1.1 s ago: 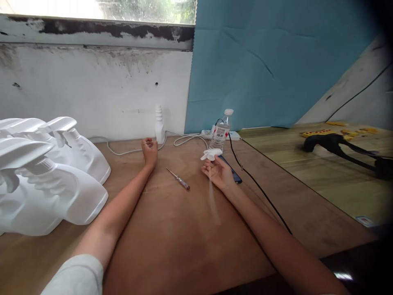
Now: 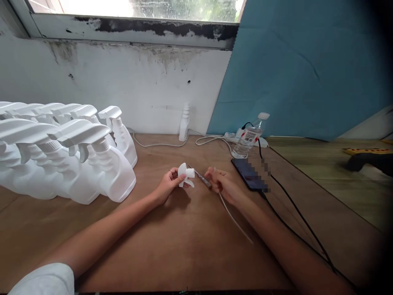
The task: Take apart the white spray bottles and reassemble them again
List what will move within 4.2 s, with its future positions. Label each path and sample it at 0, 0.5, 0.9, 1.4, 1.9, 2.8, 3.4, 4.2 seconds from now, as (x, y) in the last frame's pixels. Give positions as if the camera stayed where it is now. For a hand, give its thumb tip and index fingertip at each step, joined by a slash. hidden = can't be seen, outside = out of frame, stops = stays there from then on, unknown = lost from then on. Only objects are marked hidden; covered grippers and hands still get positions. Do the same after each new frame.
white trigger spray head: (185, 174) (177, 174) (171, 175) (175, 176) (175, 179) (175, 181) (175, 180) (185, 172)
clear-handled screwdriver: (203, 179) (201, 176) (205, 174) (201, 185) (199, 186) (202, 186) (202, 183) (212, 182)
thin translucent dip tube: (233, 219) (213, 187) stops
small white ring washer: hidden hidden hidden hidden hidden hidden (177, 176) (202, 176)
left hand: (186, 175)/(184, 174) (176, 163)/(178, 173) (173, 162)/(170, 172) (179, 166)/(172, 173) (178, 166)/(172, 172) (179, 167)/(175, 177) (179, 167)/(174, 181) (184, 178)/(188, 169)
right hand: (211, 167)/(207, 175) (203, 179)/(206, 179) (211, 176)/(214, 177) (201, 189)/(206, 190) (202, 189)/(207, 194) (207, 183)/(215, 190) (204, 181)/(210, 187) (215, 178)/(215, 182)

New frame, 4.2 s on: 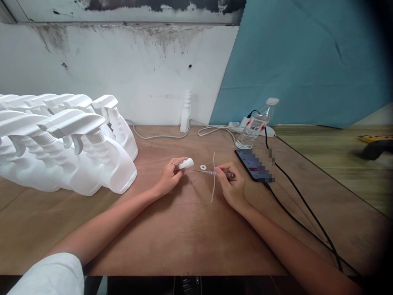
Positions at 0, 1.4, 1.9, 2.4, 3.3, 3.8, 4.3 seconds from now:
white plastic bottle body: (114, 164) (114, 164) (114, 164) (114, 164) (183, 165) (181, 171) (181, 138)
white trigger spray head: (186, 164) (195, 165) stops
white trigger spray head: (77, 124) (77, 124) (77, 124) (113, 118) (238, 96) (323, 163) hidden
clear-handled screwdriver: (214, 173) (210, 172) (211, 169) (215, 163) (237, 136) (290, 71) hidden
left hand: (185, 169)/(189, 160) (188, 181)/(196, 170) unknown
right hand: (217, 168)/(217, 173) (207, 173)/(206, 174) (210, 169)/(209, 169) (215, 166)/(210, 159) (210, 122)/(216, 122) (262, 159)/(237, 141) unknown

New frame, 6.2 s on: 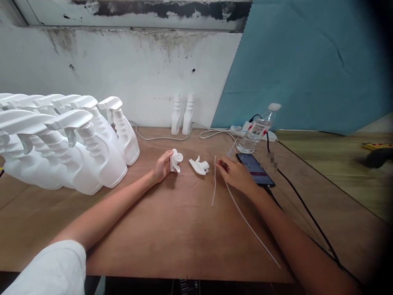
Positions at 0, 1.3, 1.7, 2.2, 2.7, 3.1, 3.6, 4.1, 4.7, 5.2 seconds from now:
white trigger spray head: (176, 161) (177, 164) (178, 165) (179, 166) (179, 163) (176, 164) (177, 165) (174, 164) (178, 162) (184, 167)
clear-handled screwdriver: (231, 150) (204, 170) (204, 170) (202, 173) (201, 172) (202, 172) (201, 175) (198, 169) (200, 169) (223, 161)
thin translucent dip tube: (249, 223) (260, 236) stops
left hand: (174, 152)/(176, 155) (182, 156)/(180, 159) (183, 157)/(181, 159) (183, 157)/(181, 161) (184, 156)/(180, 159) (181, 154)/(177, 159) (181, 154)/(177, 158) (179, 152)/(176, 159) (177, 153)/(179, 156) (188, 167)/(186, 158)
right hand: (217, 165)/(217, 165) (207, 174)/(200, 170) (207, 172)/(202, 170) (204, 176)/(199, 173) (202, 177)/(197, 173) (204, 176)/(197, 171) (203, 180)/(195, 173) (205, 172)/(198, 166) (204, 175)/(196, 167) (221, 158)/(219, 160)

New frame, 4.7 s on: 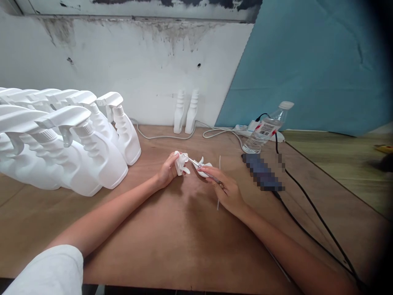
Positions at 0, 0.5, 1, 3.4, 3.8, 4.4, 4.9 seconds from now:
white plastic bottle body: (128, 138) (128, 138) (128, 138) (155, 113) (165, 110) (172, 112) (172, 112)
white trigger spray head: (182, 163) (187, 168) stops
white trigger spray head: (111, 100) (111, 100) hidden (343, 75) (244, 139) (243, 140) (216, 153)
clear-handled screwdriver: (206, 171) (231, 164) (228, 164) (314, 140) (253, 177) (248, 171) (237, 172)
thin translucent dip tube: hidden hidden hidden (290, 185) (268, 207) (240, 194) (239, 205)
left hand: (181, 154)/(182, 157) (192, 169)/(189, 159) (147, 82)/(140, 65) (156, 119)/(149, 114) (168, 122)/(160, 114) (173, 121)/(172, 118) (198, 185)/(199, 180)
right hand: (210, 178)/(202, 169) (229, 160)/(225, 162) (231, 161)/(226, 163) (309, 110)/(296, 108) (249, 141)/(257, 153) (246, 145)/(243, 145) (230, 152)/(229, 168)

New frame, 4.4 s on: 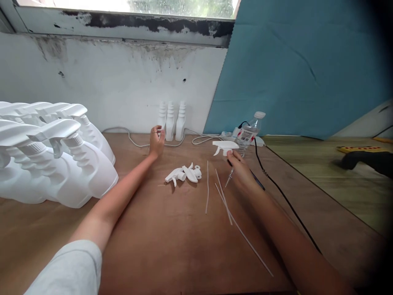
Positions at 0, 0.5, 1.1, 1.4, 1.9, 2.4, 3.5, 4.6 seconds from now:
white trigger spray head: (225, 147) (201, 159) (172, 176) (168, 177) (169, 176) (166, 178) (168, 180) (164, 165)
clear-handled screwdriver: (231, 175) (221, 176) (205, 179) (200, 179) (193, 194) (191, 192) (194, 183) (215, 169)
thin translucent dip tube: (223, 197) (218, 206) (216, 209) stops
left hand: (162, 131)/(161, 127) (184, 190)/(186, 186) (168, 167)/(176, 178) (168, 165)/(169, 182) (171, 167)/(170, 180) (167, 165)/(165, 182) (169, 167)/(167, 186) (168, 168)/(167, 162)
right hand: (227, 151)/(225, 151) (211, 158)/(212, 172) (215, 156)/(196, 172) (198, 176)/(194, 178) (190, 193)/(182, 193) (190, 195)/(182, 193) (194, 181)/(190, 182) (208, 164)/(206, 170)

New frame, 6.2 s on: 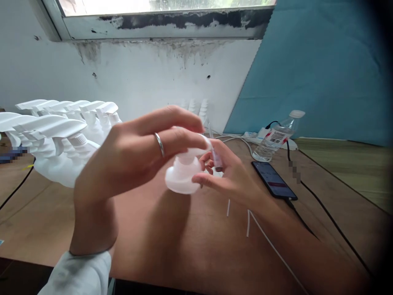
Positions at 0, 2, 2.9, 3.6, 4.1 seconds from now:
white plastic bottle body: (184, 174) (204, 170) (162, 123) (171, 119) (176, 120)
white trigger spray head: (193, 141) hidden (379, 85) (253, 157) (237, 161)
clear-handled screwdriver: (216, 156) hidden (325, 98) hidden hidden
thin translucent dip tube: hidden hidden (303, 183) (276, 218) (265, 222)
left hand: (191, 148)/(207, 148) (193, 151)/(210, 165) (159, 119)/(160, 123) (175, 124)/(166, 120) (199, 147)/(196, 145)

